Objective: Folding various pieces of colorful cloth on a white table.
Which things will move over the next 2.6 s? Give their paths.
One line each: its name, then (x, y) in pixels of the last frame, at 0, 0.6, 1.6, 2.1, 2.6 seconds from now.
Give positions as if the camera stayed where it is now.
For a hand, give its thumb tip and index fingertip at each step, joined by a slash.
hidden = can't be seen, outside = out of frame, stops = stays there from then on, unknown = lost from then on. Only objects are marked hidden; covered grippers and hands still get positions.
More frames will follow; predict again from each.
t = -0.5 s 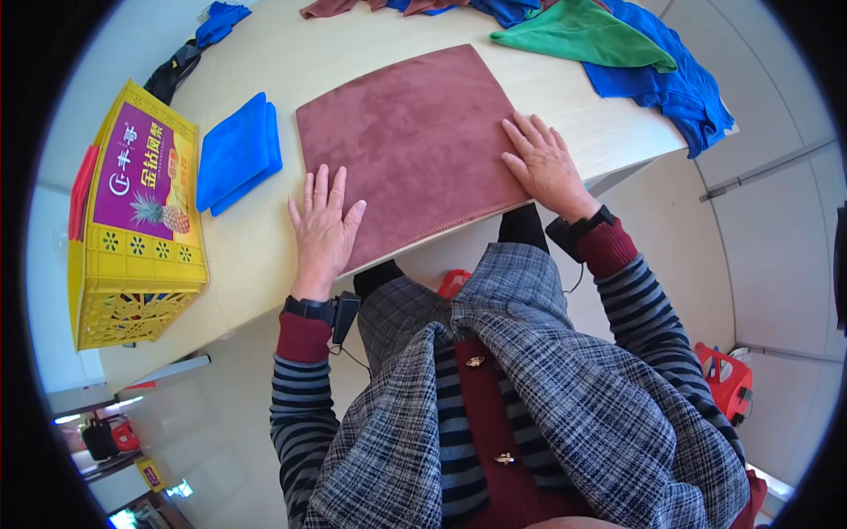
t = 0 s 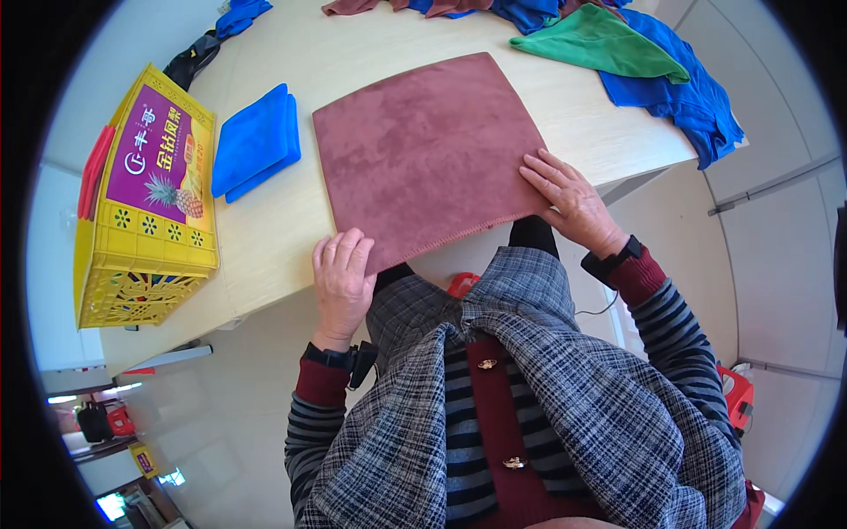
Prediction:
left hand: (366, 267)/(369, 239) (325, 220)/(319, 210) (332, 215)/(305, 194) (331, 223)/(310, 199) (335, 216)/(314, 192)
right hand: (537, 205)/(523, 166) (545, 142)/(534, 141) (524, 144)/(533, 118) (537, 150)/(537, 123) (521, 144)/(521, 118)

